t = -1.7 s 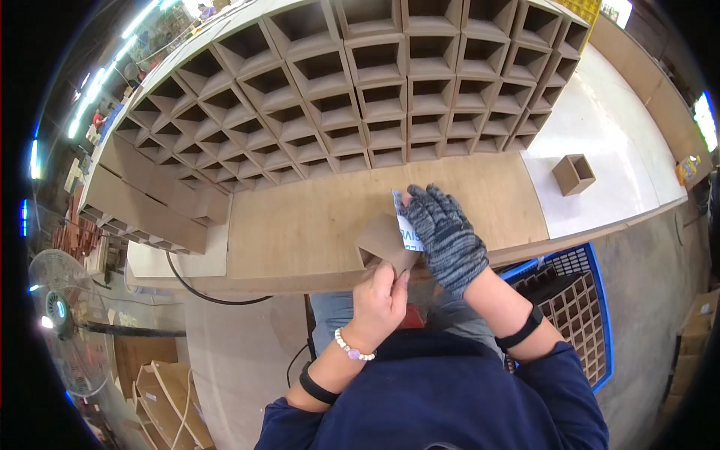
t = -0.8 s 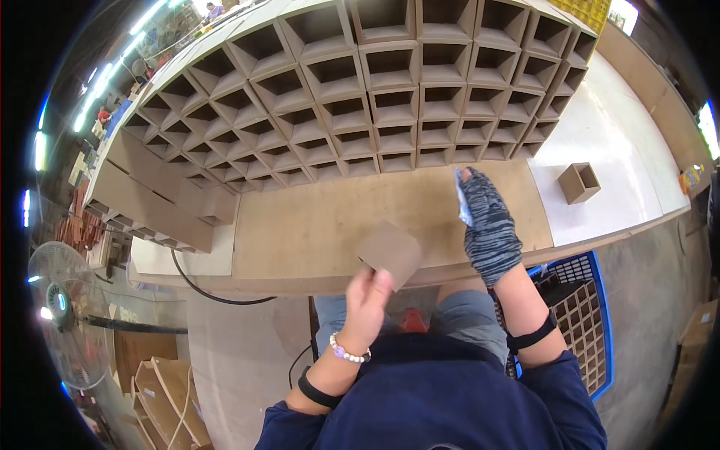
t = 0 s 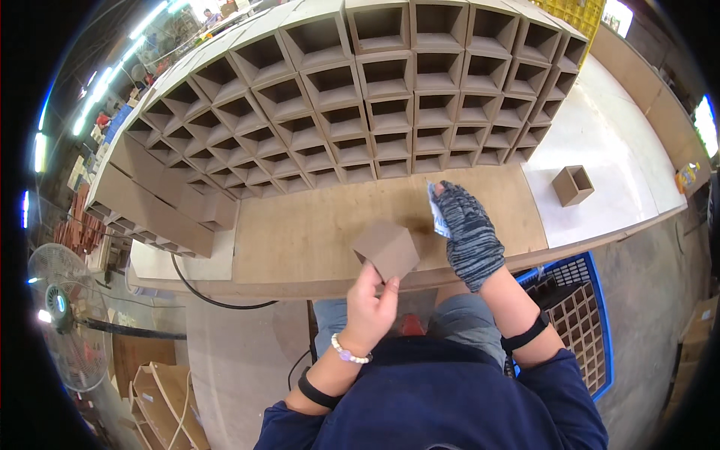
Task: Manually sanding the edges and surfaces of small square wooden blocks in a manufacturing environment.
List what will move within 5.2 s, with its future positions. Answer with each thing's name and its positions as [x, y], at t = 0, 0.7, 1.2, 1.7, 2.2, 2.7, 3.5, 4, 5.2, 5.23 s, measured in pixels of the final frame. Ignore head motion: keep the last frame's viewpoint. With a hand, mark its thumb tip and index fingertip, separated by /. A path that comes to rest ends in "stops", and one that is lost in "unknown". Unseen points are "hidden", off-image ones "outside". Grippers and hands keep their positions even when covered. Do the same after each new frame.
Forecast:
sandpaper sheet with blue-printed white backing: [438, 211] [409, 278] [425, 228] [413, 269] [470, 197] [389, 273] [413, 278] [429, 224] [434, 224] [442, 221]
small square wooden box: [387, 250] [378, 283] [398, 288] [389, 278] [373, 245] [370, 229] [377, 253] [397, 273] [387, 252] [389, 255]
left hand: [397, 276]/[389, 258] [358, 264]/[378, 258] [363, 267]/[388, 264] [368, 261]/[386, 254] [358, 261]/[361, 240] [359, 270]/[371, 244] [382, 293]/[380, 270] [395, 306]/[397, 292] [391, 283]/[385, 264] [389, 283]/[384, 263]
right hand: [441, 219]/[433, 192] [413, 304]/[385, 291] [437, 226]/[423, 198] [413, 278]/[391, 255] [463, 232]/[481, 177] [393, 278]/[376, 241] [413, 295]/[384, 276] [435, 225]/[422, 195] [441, 228]/[429, 199] [444, 227]/[432, 198]

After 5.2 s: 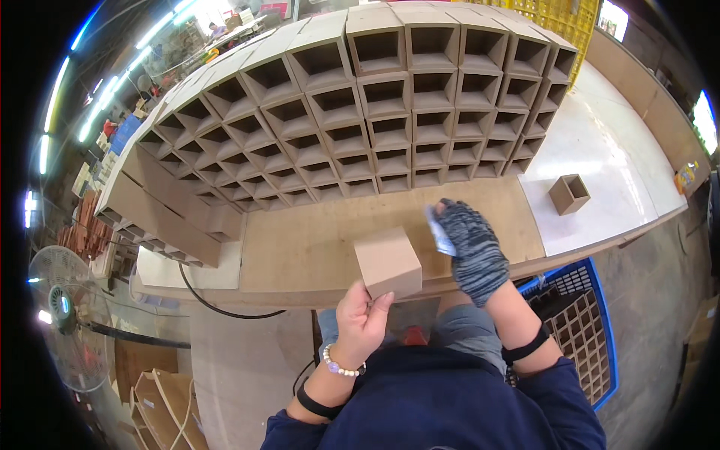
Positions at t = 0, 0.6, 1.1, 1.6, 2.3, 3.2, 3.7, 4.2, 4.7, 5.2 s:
sandpaper sheet with blue-printed white backing: [439, 232] [404, 285] [416, 251] [414, 249] [456, 246] [446, 275] [545, 205] [386, 276] [405, 249] [451, 203]
small square wooden box: [388, 264] [371, 271] [378, 279] [396, 285] [399, 296] [436, 253] [560, 192] [553, 196] stops
small square wooden box: [225, 224] [225, 224] [225, 224] [225, 224] [225, 224] [225, 224] [226, 226] [368, 250] [383, 261] [384, 267]
left hand: [389, 292]/[384, 272] [373, 300]/[371, 273] [349, 301]/[356, 264] [368, 281]/[395, 264] [390, 285]/[397, 278] [251, 214]/[244, 214] [240, 226]/[241, 237] [394, 290]/[388, 277] [404, 290]/[399, 288] [377, 271]/[382, 280]
right hand: [441, 238]/[429, 210] [411, 282]/[391, 253] [424, 257]/[407, 228] [418, 258]/[405, 227] [464, 263]/[443, 231] [458, 266]/[447, 258] [558, 216]/[555, 189] [385, 281]/[369, 259] [403, 264]/[396, 232] [452, 236]/[457, 187]

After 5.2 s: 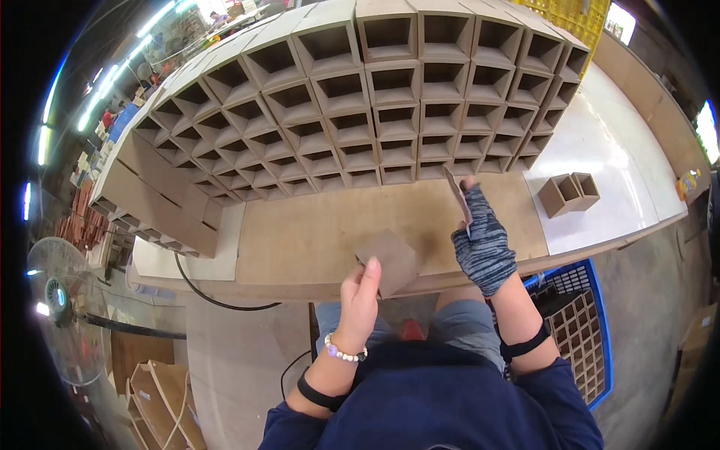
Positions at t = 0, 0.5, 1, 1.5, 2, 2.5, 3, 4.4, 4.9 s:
sandpaper sheet with blue-printed white backing: [458, 197] [421, 233] [408, 255] [455, 199] [419, 233] [410, 280] [406, 246] [417, 259] [414, 268]
small square wooden box: [388, 261] [398, 257] [384, 255] [385, 264] [397, 257] [394, 242] [386, 259] [386, 261] [379, 255]
left hand: [380, 265]/[385, 274] [411, 290]/[405, 270] [407, 286]/[401, 284] [379, 267]/[384, 259] [413, 294]/[404, 265] [413, 294]/[409, 272] [396, 292]/[394, 274] [379, 273]/[383, 268] [408, 290]/[398, 290]
right hand: [458, 231]/[465, 181] [421, 241]/[414, 218] [415, 252]/[406, 224] [454, 232]/[463, 183] [413, 249]/[408, 216] [404, 280]/[390, 247] [412, 249]/[404, 224] [403, 279]/[407, 236] [400, 278]/[388, 247]

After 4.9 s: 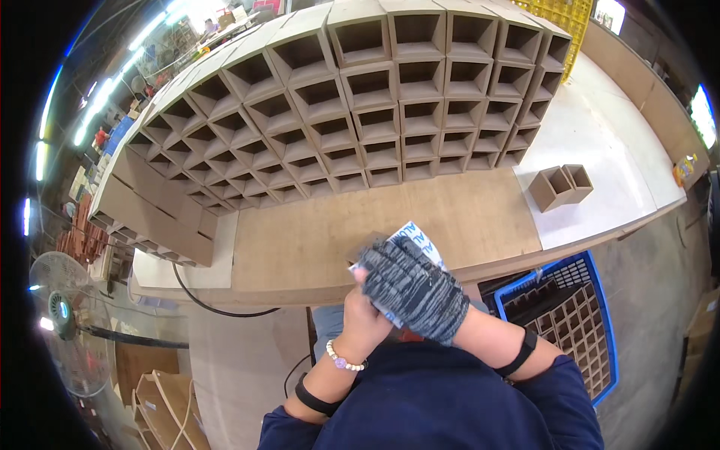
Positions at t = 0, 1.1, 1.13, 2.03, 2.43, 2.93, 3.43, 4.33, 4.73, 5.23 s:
sandpaper sheet with blue-printed white backing: [402, 268] [423, 266] [430, 256] [421, 259] [437, 220] [409, 281] [431, 235] [406, 287] [402, 291] [410, 245]
small square wooden box: [367, 256] [378, 260] [382, 262] [376, 265] [383, 266] [383, 248] [387, 261] [372, 292] [369, 289] [376, 279]
left hand: [397, 290]/[387, 290] [413, 296]/[405, 287] [413, 296]/[405, 287] [404, 296]/[399, 288] [386, 281]/[383, 270] [408, 290]/[399, 284] [399, 290]/[389, 269] [358, 272]/[378, 273] [354, 270]/[375, 272] [364, 286]/[371, 261]
right hand: [388, 278]/[375, 248] [405, 291]/[398, 259] [410, 276]/[404, 242] [406, 281]/[396, 254] [438, 234]/[432, 203] [390, 288]/[379, 260] [422, 248]/[416, 225] [400, 311]/[377, 292] [397, 310]/[375, 287] [414, 268]/[397, 237]

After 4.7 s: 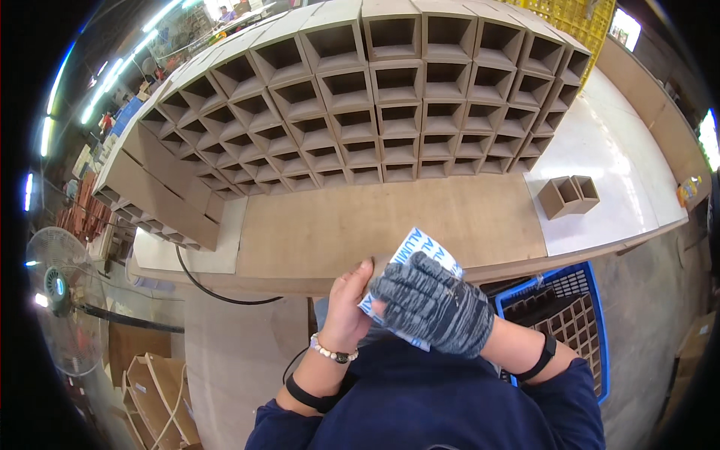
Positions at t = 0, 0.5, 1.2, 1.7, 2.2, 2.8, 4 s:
sandpaper sheet with blue-printed white backing: [412, 287] [422, 242] [420, 244] [453, 220] [430, 244] [435, 224] [434, 258]
small square wooden box: [378, 283] [388, 273] [393, 272] [415, 287] [384, 270] [397, 279] [390, 275]
left hand: [364, 264]/[384, 267] [375, 280]/[382, 256] [376, 293]/[376, 266] [366, 274]/[398, 265] [378, 295]/[380, 272] [377, 307]/[380, 276] [362, 280]/[394, 256]
right hand: [406, 305]/[386, 282] [423, 265]/[409, 233] [428, 254]/[412, 223] [447, 243]/[458, 204] [431, 281]/[420, 245] [444, 246]/[429, 215] [424, 292]/[408, 269]

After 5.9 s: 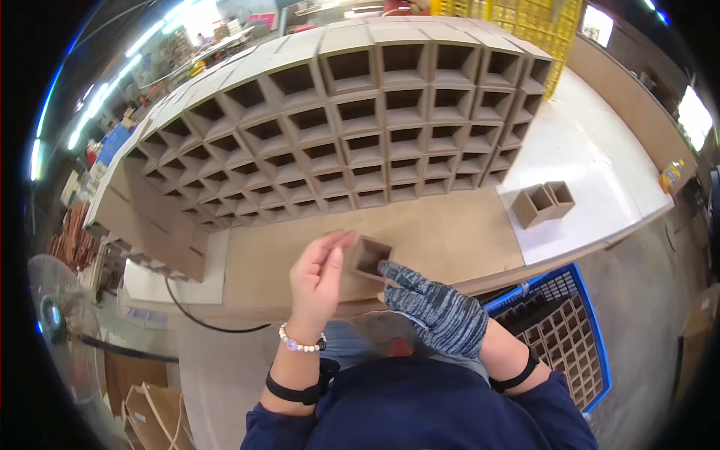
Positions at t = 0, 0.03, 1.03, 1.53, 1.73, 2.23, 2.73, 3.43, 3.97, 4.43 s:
sandpaper sheet with blue-printed white backing: [388, 328] [384, 327] [510, 223] [440, 245] [387, 268] [412, 259] [410, 277] [398, 241] [397, 271] [433, 249]
small square wooden box: [370, 258] [370, 258] [522, 204] [513, 212] stops
small square wooden box: [115, 214] [115, 214] [97, 217] [273, 268] [338, 283] [356, 281] [349, 278] [349, 278] [355, 281] [376, 281]
left hand: [345, 251]/[349, 238] [331, 252]/[335, 239] [119, 209]/[113, 217] [313, 280]/[298, 295] [374, 301]/[361, 309] [382, 311]/[374, 312] [376, 308]/[369, 311] [370, 302]/[362, 278] [385, 316]/[376, 294] [391, 320]/[377, 296]
right hand: [414, 315]/[385, 296] [408, 313]/[381, 295] [519, 223]/[518, 199] [437, 264]/[430, 228] [375, 288]/[359, 265] [383, 275]/[376, 250] [376, 310]/[360, 280] [406, 272]/[389, 242] [381, 288]/[371, 262] [409, 262]/[403, 237]

